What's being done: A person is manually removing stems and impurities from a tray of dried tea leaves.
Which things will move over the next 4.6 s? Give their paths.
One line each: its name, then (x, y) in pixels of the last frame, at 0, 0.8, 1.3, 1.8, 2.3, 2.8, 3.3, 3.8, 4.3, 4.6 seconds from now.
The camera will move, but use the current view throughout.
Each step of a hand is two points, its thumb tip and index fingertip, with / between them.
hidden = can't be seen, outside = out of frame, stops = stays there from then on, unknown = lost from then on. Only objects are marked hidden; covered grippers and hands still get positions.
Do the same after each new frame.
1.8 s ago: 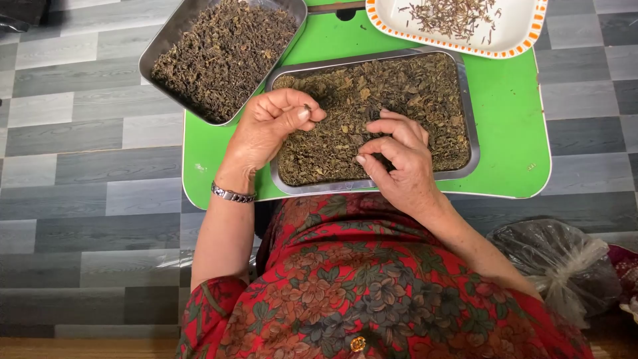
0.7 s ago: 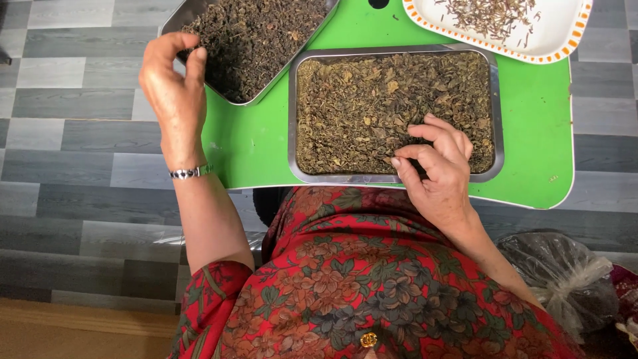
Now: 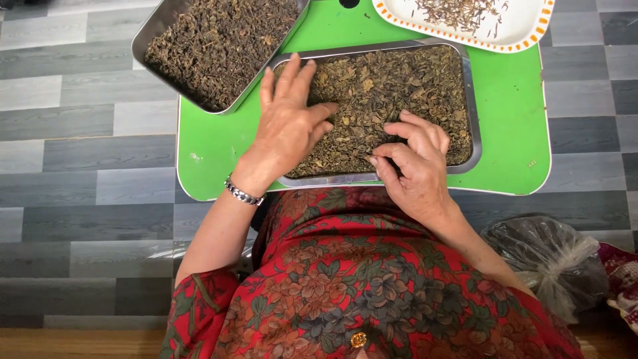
small dried tea leaf piece: hidden hidden hidden hidden hidden hidden (328, 103) (310, 99) hidden hidden
left hand: (331, 126)/(338, 109) (334, 130)/(339, 120) (310, 114)/(308, 108) (311, 122)/(319, 112) (316, 129)/(326, 114) (319, 123)/(321, 122) (322, 104)/(329, 93) (307, 106)/(317, 88) (226, 73)/(220, 59) (243, 103)/(251, 96)
right hand: (371, 155)/(378, 152) (370, 157)/(378, 154) (371, 157)/(377, 154) (369, 157)/(376, 154) (370, 158)/(376, 154) (369, 159)/(375, 155) (341, 120)/(343, 107) (336, 116)/(336, 101) (325, 120)/(329, 124) (323, 136)/(322, 127)

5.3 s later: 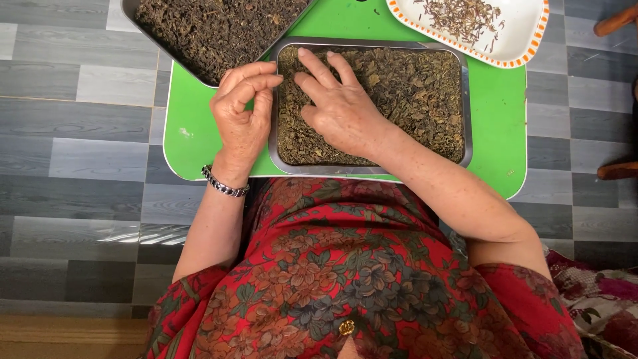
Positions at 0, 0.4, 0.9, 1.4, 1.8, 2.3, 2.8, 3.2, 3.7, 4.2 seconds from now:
small dried tea leaf piece: hidden (316, 99) (346, 91) (339, 92) hidden hidden hidden hidden hidden hidden
small dried tea leaf piece: hidden hidden hidden hidden hidden hidden (349, 91) (358, 88) (353, 90) (329, 76)
left hand: (266, 80)/(279, 79) (279, 84)/(287, 83) (352, 97)/(349, 79) (341, 92)/(337, 81) (246, 25)/(247, 17) (296, 70)/(296, 55) (331, 115)/(335, 96) (348, 92)/(349, 81) (351, 88)/(350, 83) (328, 75)/(324, 72)
right hand: (310, 114)/(322, 119) (319, 100)/(320, 98) (349, 88)/(340, 89) (347, 94)/(332, 86) (343, 101)/(342, 95) (337, 102)/(332, 74) (352, 91)/(354, 91) (363, 88)/(357, 87) (357, 89)/(346, 90) (358, 92)/(349, 85)

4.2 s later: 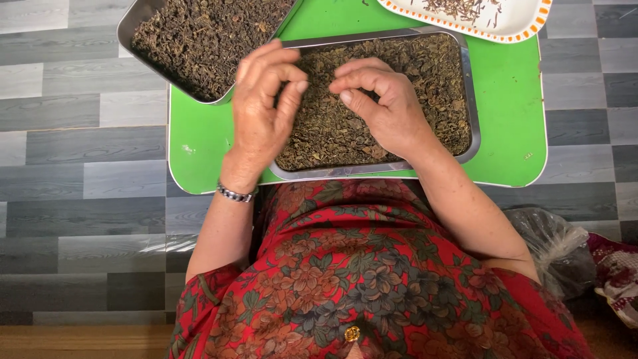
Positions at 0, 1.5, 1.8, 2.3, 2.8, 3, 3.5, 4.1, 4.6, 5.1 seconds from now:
left hand: (304, 81)/(302, 78) (310, 100)/(304, 99) (307, 103)/(307, 102) (325, 108)/(318, 115) (325, 104)/(319, 102) (321, 104)/(315, 101) (322, 116)/(319, 110) (306, 84)/(302, 85) (327, 90)/(322, 99) (323, 87)/(317, 95)
right hand: (341, 93)/(331, 87) (362, 119)/(363, 112) (360, 134)/(361, 124) (361, 140)/(363, 134) (364, 142)/(366, 135) (361, 143)/(364, 136) (358, 147)/(360, 135) (358, 146)/(361, 135) stops

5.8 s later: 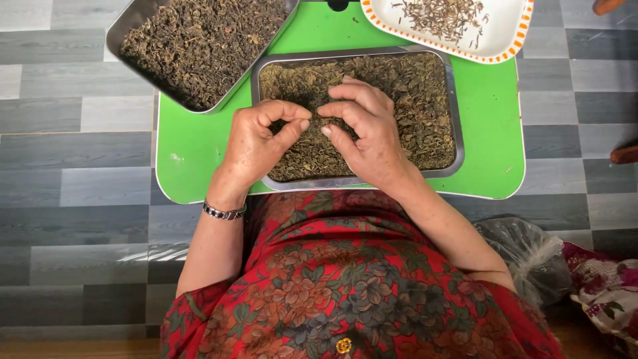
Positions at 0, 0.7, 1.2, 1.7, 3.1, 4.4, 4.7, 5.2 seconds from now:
small dried tea leaf piece: (311, 121) (309, 130) (321, 133) hidden hidden hidden hidden hidden
left hand: (308, 123)/(311, 121) (297, 136)/(305, 111) (317, 133)/(319, 131) (242, 62)/(235, 84) (285, 107)/(292, 98) (270, 108)/(277, 102) (261, 128)/(270, 124) (263, 136)/(267, 130)
right hand: (327, 124)/(321, 113) (317, 125)/(314, 128) (323, 126)/(321, 128) (339, 129)/(340, 121) (319, 123)/(316, 120) (333, 133)/(333, 130) (323, 150)/(305, 151) (300, 164)/(298, 153)

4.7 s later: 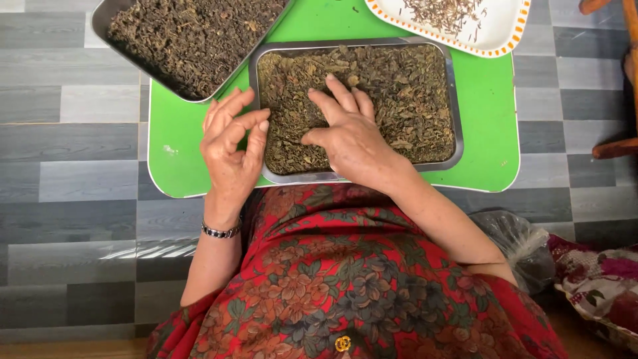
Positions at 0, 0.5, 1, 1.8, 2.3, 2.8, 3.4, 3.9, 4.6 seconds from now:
right hand: (323, 142)/(304, 143) (299, 157)/(298, 145) (302, 123)/(299, 123) (320, 136)/(322, 132) (316, 127)/(314, 129) (313, 157)/(312, 148) (312, 134)/(298, 112) (315, 147)/(312, 143) (303, 143)/(301, 145)

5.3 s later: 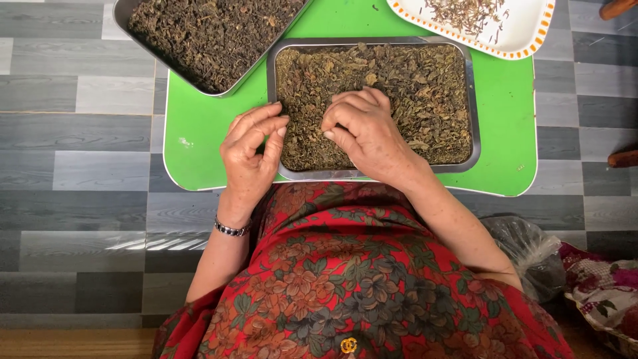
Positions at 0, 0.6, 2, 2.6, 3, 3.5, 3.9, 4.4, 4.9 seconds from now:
left hand: (280, 125)/(288, 121) (319, 136)/(322, 124) (179, 102)/(175, 84) (320, 155)/(321, 147) (305, 145)/(305, 136) (315, 130)/(312, 132) (302, 111)/(299, 85) (305, 125)/(303, 123) (311, 104)/(307, 83)
right hand: (327, 130)/(323, 132) (332, 126)/(328, 112) (311, 167)/(306, 126) (328, 169)/(336, 142) (327, 168)/(343, 141) (328, 169)/(347, 149) (329, 166)/(343, 136) stops

